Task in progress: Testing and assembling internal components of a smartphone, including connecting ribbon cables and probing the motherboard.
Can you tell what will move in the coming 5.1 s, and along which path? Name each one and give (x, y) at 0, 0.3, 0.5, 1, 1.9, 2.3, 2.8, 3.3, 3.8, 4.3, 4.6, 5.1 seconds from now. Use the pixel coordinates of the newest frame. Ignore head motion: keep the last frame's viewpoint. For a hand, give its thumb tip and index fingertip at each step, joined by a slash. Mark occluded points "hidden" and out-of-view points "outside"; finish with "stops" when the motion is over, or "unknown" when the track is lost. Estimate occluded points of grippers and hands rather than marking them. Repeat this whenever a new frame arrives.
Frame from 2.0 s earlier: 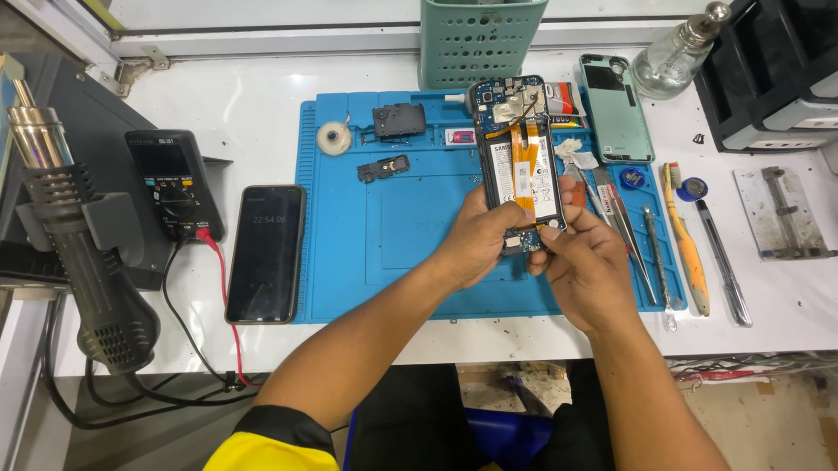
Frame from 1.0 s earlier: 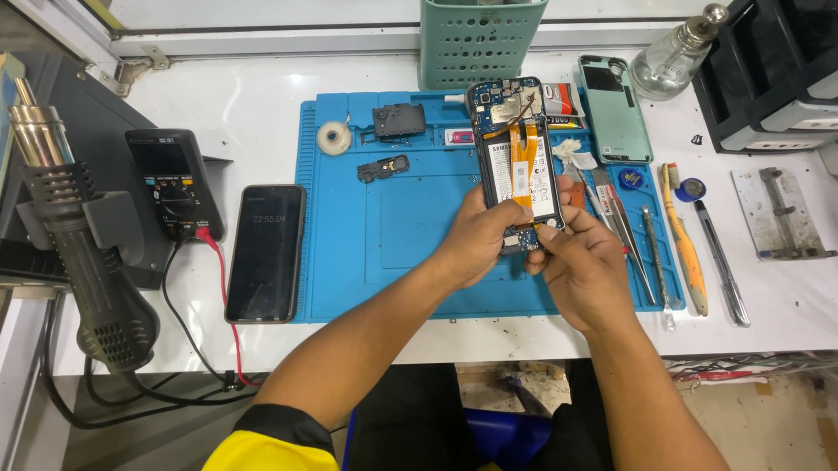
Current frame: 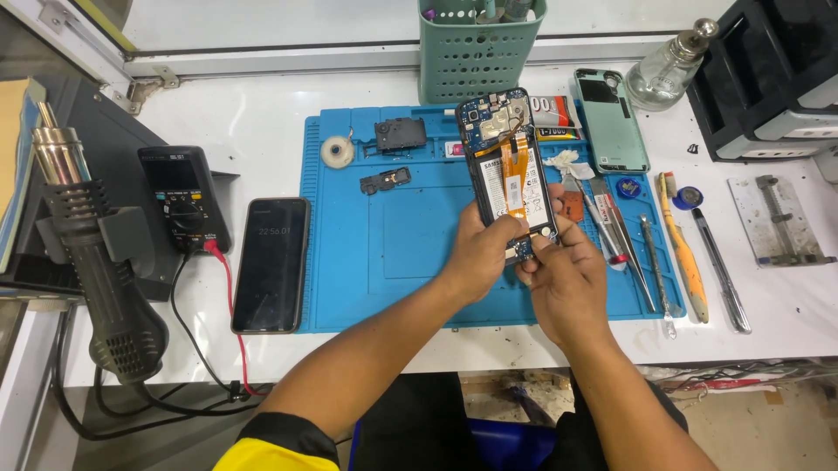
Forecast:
right hand: (535, 239)/(531, 213) (535, 239)/(532, 214) (536, 238)/(533, 214) (540, 239)/(532, 215) (543, 237)/(533, 212) (544, 239)/(534, 216) (548, 239)/(534, 212) (554, 244)/(537, 217) (551, 238)/(537, 222) (541, 235)/(532, 221) stops

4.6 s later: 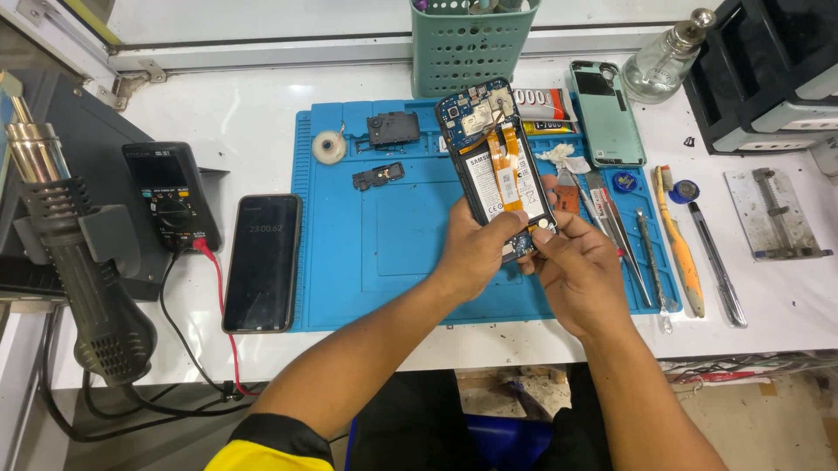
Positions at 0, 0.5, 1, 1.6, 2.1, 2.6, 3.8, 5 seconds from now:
opened smartphone with exposed battery and motherboard: (496, 167) (497, 168) (498, 170) (499, 169) (499, 170) (499, 169) (500, 172) (517, 173)
left hand: (531, 206)/(541, 190) (531, 207)/(541, 189) (531, 208)/(542, 189) (531, 210)/(543, 188) (531, 209)/(542, 196) (527, 209)/(538, 197) (518, 200)/(527, 194) (440, 198)/(446, 162)

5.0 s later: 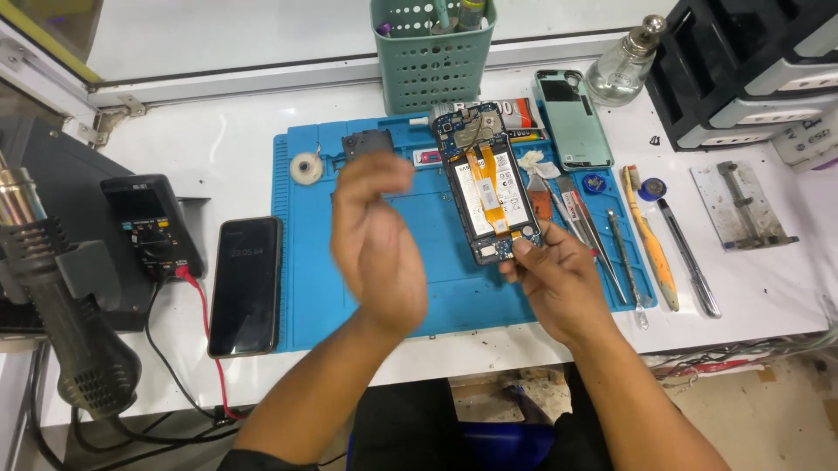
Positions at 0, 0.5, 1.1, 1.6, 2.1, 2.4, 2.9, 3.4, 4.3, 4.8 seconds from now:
opened smartphone with exposed battery and motherboard: (487, 183) (499, 186) (501, 187) (501, 190) (501, 187) (503, 187) (492, 181) (461, 198) (466, 210) (459, 215)
right hand: (518, 243)/(513, 228) (528, 239)/(522, 228) (528, 238)/(522, 225) (527, 240)/(522, 226) (529, 238)/(523, 225) (528, 240)/(523, 225) (519, 247)/(514, 233) (492, 266)/(486, 256) (490, 264)/(487, 254) (487, 261)/(479, 253)

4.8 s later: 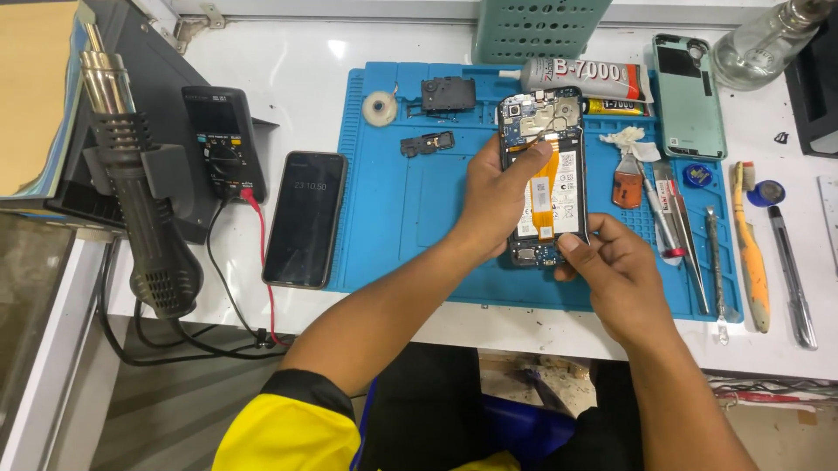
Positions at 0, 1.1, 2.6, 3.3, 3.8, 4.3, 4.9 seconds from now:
right hand: (564, 233)/(553, 223) (577, 237)/(563, 224) (580, 242)/(579, 218) (579, 243)/(574, 219) (577, 244)/(573, 220) (572, 245)/(573, 220) (574, 241)/(568, 216)

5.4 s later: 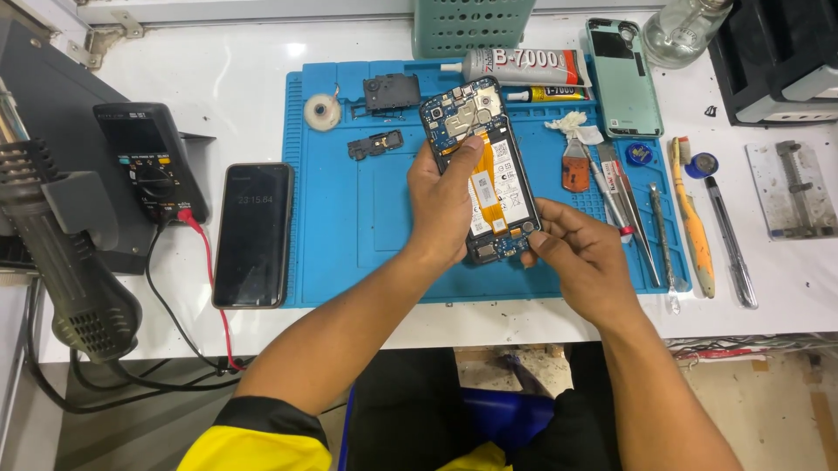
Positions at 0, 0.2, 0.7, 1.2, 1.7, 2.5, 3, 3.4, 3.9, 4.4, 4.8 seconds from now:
opened smartphone with exposed battery and motherboard: (481, 170) (482, 170) (482, 167) (506, 150) (499, 149) (475, 136) (479, 138) (473, 135) (470, 134) (465, 136) (480, 144)
white test lead cable with red probe tip: hidden hidden hidden hidden outside outside outside outside (809, 454) (834, 435) outside
left hand: (479, 140)/(477, 140) (479, 139)/(477, 140) (488, 141)/(483, 132) (530, 171)/(549, 149) (516, 170)/(528, 139) (494, 169)/(492, 122) (494, 165)/(499, 123) (489, 161)/(496, 121) (485, 161)/(496, 120) (481, 160)/(497, 127) (494, 164)/(514, 134)
right hand: (531, 235)/(522, 202) (531, 235)/(523, 201) (532, 231)/(526, 200) (544, 228)/(535, 197) (644, 230)/(639, 205) outside (753, 382)/(750, 380) (711, 463)/(708, 464) outside unknown

